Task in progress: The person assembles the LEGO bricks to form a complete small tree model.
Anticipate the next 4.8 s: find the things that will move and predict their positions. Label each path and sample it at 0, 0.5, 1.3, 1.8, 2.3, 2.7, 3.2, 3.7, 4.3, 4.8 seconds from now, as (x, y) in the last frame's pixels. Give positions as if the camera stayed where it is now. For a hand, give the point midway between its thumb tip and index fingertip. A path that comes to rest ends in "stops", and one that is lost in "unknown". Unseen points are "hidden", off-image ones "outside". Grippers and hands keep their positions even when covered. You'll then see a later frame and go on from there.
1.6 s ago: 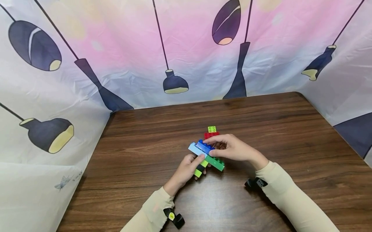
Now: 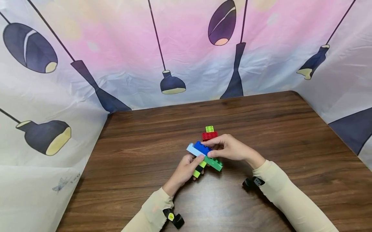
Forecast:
LEGO tree base with striped trunk: (203, 160) (201, 158) (199, 157) stops
small orange LEGO brick: hidden (219, 142) (219, 147) (216, 146) (213, 146) (211, 148) stops
right hand: (200, 151) (213, 143) (214, 149) (212, 148) (209, 148) (207, 151) (206, 153) (205, 153) (204, 154) (204, 151)

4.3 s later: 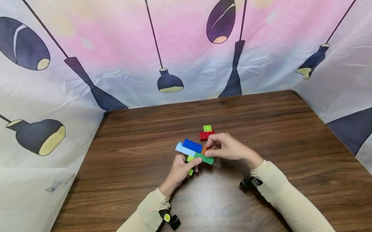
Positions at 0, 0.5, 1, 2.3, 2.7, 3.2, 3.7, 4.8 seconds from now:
red LEGO brick: (206, 135) (206, 135) (206, 135) (208, 139) (210, 139) (205, 141) (202, 143) (202, 144)
left hand: (196, 159) (195, 155) stops
right hand: (201, 154) (202, 151) (207, 130) (209, 145) (206, 139) (202, 141) (200, 144) (199, 146)

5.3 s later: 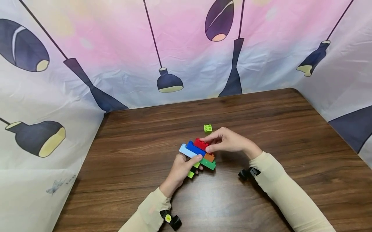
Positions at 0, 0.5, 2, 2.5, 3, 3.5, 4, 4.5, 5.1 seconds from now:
small lime green LEGO brick: (208, 128) (208, 128) (208, 128) (207, 128) (208, 137) (208, 138) (205, 135) (203, 137) (204, 139)
right hand: (198, 147) (198, 147) (198, 146) (199, 129) (200, 141) (200, 140) stops

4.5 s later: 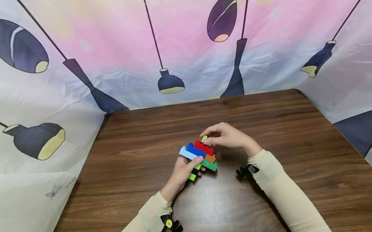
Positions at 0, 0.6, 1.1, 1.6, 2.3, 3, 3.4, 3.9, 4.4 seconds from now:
LEGO tree base with striped trunk: (198, 163) (197, 163) (197, 163) (197, 163) (196, 163) (194, 160) (198, 157) (216, 153) (215, 155)
dark blue LEGO brick: (196, 151) (196, 152) (196, 152) (195, 151) (194, 152) (190, 149) (195, 148) (211, 147) (210, 148)
small orange LEGO brick: (210, 158) (210, 159) (210, 159) (209, 159) (209, 159) (209, 152) (210, 149) (227, 145) (226, 147)
red LEGO brick: (204, 148) (204, 148) (203, 149) (203, 149) (202, 148) (197, 144) (200, 142) (217, 142) (215, 143)
small lime green LEGO brick: (205, 140) (206, 142) (205, 143) (204, 143) (203, 143) (197, 137) (200, 135) (217, 135) (214, 136)
left hand: (197, 155) (197, 156) (196, 155) (196, 155) (195, 154) (190, 151) (189, 150) (190, 149) (192, 152)
right hand: (198, 141) (199, 141) (198, 142) (197, 142) (196, 142) (195, 141) (202, 147) (218, 143) (219, 146)

